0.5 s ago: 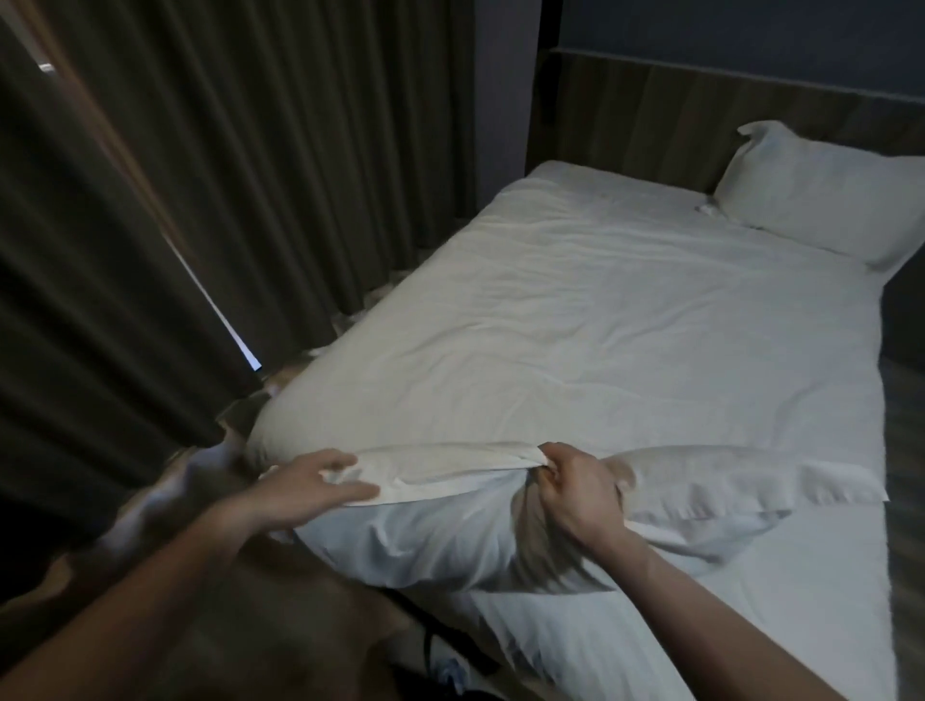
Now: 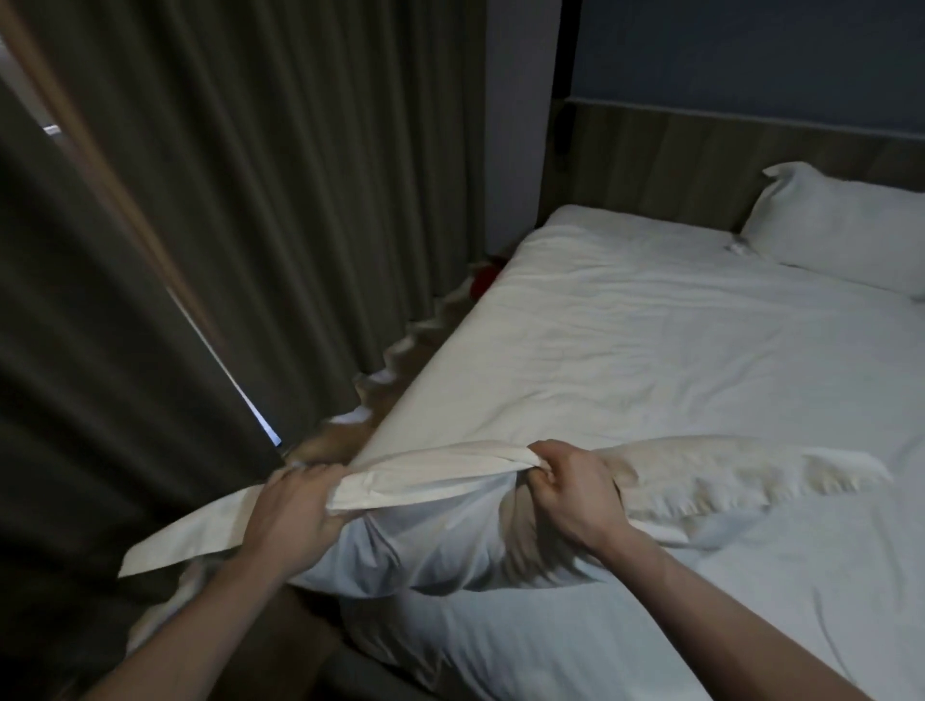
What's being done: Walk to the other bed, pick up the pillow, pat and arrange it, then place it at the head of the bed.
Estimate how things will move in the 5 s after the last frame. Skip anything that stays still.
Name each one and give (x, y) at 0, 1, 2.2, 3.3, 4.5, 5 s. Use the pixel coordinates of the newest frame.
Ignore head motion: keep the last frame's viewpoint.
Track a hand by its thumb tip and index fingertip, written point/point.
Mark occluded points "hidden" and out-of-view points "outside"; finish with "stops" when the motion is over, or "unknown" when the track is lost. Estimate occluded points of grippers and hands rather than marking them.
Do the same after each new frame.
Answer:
white pillow: (499, 523) (325, 344) (369, 229) (471, 158) (581, 139) (628, 143)
left hand: (362, 513)/(345, 490) (267, 282)/(274, 283) (361, 189)/(353, 185) (463, 130)/(458, 128) (569, 117)/(562, 122) (613, 133)/(605, 134)
right hand: (536, 473)/(529, 473) (394, 331)/(393, 340) (418, 223)/(416, 236) (508, 154)/(506, 165) (628, 137)/(626, 141) (678, 127)/(678, 132)

